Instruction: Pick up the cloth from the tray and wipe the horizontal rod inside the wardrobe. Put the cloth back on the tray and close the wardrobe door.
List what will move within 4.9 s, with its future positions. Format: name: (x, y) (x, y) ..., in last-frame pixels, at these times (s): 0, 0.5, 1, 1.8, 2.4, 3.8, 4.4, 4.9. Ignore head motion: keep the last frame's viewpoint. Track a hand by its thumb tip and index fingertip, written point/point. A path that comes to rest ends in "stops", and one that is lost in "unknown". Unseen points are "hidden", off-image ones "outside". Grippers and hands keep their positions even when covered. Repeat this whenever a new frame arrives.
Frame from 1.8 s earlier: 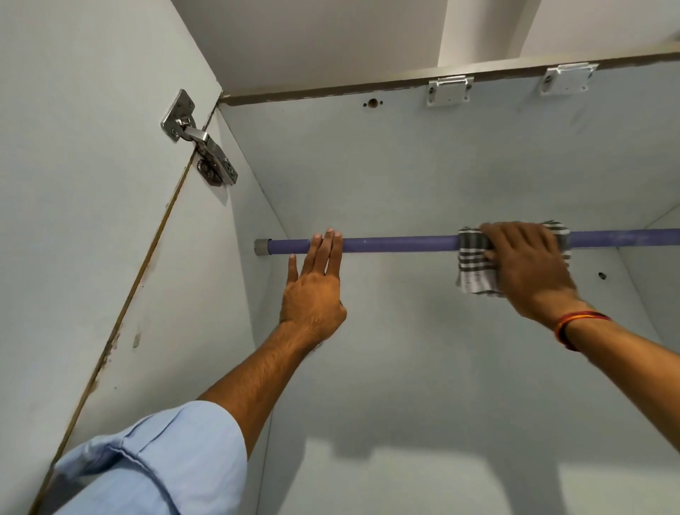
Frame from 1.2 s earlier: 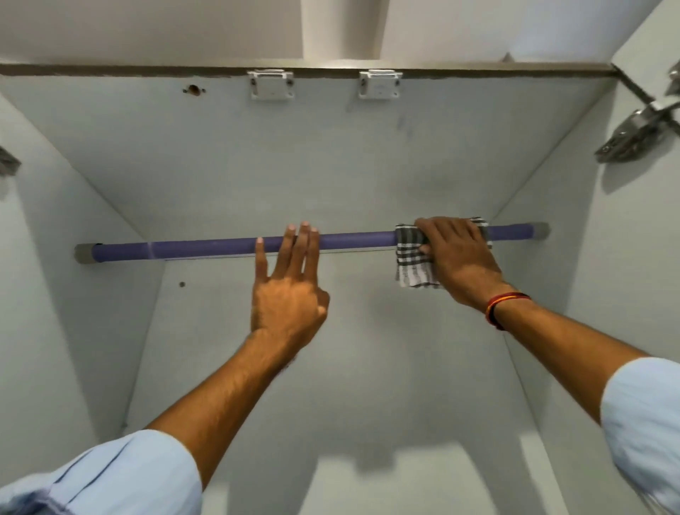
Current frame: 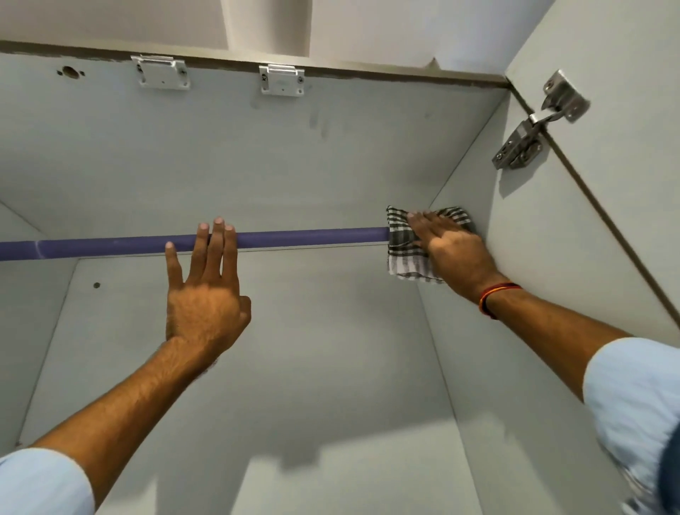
black and white checkered cloth: (427, 243) (494, 388) hidden hidden hidden hidden hidden hidden
wardrobe door with keyhole: (622, 138) (622, 138) (622, 138) (622, 138) (622, 138) outside outside outside
left hand: (244, 300)/(226, 230) (477, 338)/(485, 356) unknown
right hand: (430, 248)/(416, 214) (472, 401)/(485, 325) unknown

